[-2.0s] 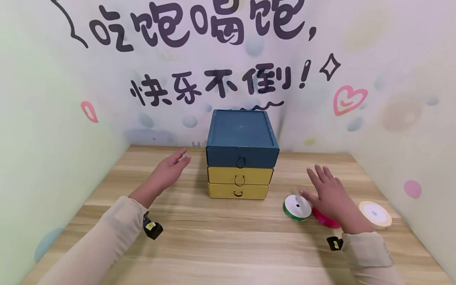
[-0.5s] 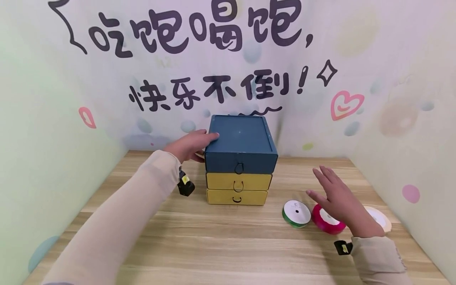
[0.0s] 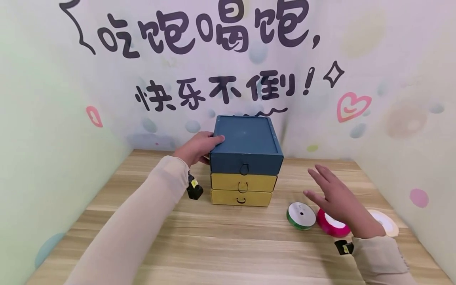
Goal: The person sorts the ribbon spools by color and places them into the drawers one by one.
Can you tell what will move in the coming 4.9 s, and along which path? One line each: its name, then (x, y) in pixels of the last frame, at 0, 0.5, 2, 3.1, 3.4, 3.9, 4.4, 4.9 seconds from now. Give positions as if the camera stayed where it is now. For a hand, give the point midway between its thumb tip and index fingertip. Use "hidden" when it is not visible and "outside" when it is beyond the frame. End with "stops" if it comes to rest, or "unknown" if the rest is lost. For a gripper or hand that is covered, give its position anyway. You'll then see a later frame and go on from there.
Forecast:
right hand: (305, 182) (290, 190) (254, 176) (235, 171) (234, 171) (232, 177) (232, 180) (233, 184)

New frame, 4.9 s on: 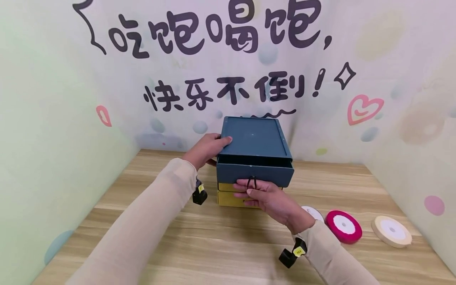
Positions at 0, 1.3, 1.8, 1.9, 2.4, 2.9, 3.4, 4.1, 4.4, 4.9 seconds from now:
blue drawer with black loop pull: (254, 171) (256, 175) (256, 176) (256, 176) (256, 176) (256, 178) (256, 179) (257, 181) stops
right hand: (240, 186) (241, 195) (241, 197) (241, 198) (241, 199) (240, 201) (240, 203) (242, 207) (241, 208) (242, 212)

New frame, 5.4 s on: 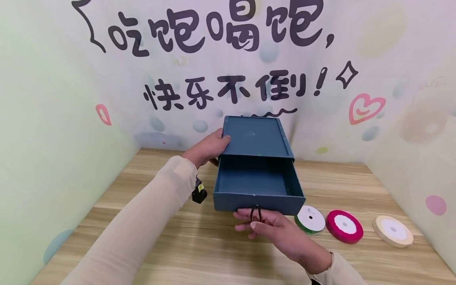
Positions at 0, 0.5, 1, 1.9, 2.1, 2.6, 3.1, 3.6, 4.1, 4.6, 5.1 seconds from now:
blue drawer with black loop pull: (258, 186) (258, 189) (258, 192) (258, 197) stops
right hand: (242, 217) (242, 224) (241, 230) (242, 239) (241, 240) (241, 249) (251, 258) (257, 260) (259, 269) (263, 280) (266, 283)

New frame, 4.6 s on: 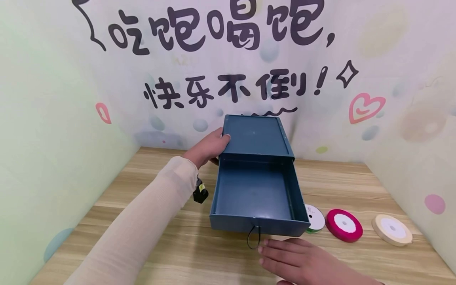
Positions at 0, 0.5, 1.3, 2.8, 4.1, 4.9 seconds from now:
right hand: (264, 278) (267, 281) (284, 252) (359, 194) (374, 218) (373, 221)

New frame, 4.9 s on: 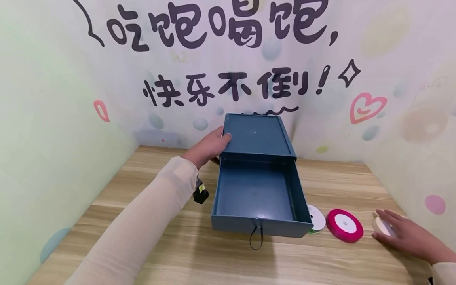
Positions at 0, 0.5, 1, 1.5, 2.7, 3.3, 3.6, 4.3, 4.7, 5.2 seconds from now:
cream ribbon spool: (390, 227) (389, 226) (388, 227) (384, 218) (341, 175) (322, 157) (305, 157) (269, 167) (259, 174) (257, 180)
right hand: (374, 221) (375, 222) (375, 221) (368, 217) (329, 179) (308, 163) (292, 164) (259, 177) (249, 183) (247, 188)

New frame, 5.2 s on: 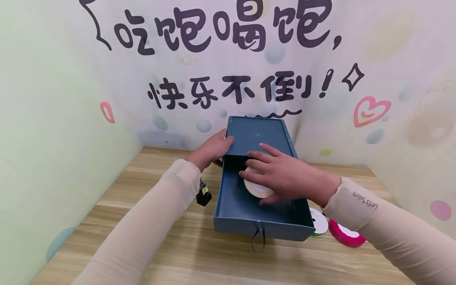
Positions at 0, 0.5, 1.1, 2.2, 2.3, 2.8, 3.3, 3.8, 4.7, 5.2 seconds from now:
blue drawer with black loop pull: (262, 199) (262, 199) (262, 199) (262, 199) (262, 199) (262, 199) (262, 198) (262, 197) (260, 186) (259, 180)
right hand: (249, 190) (250, 192) (250, 194) (255, 186) (255, 190) (247, 226) unknown

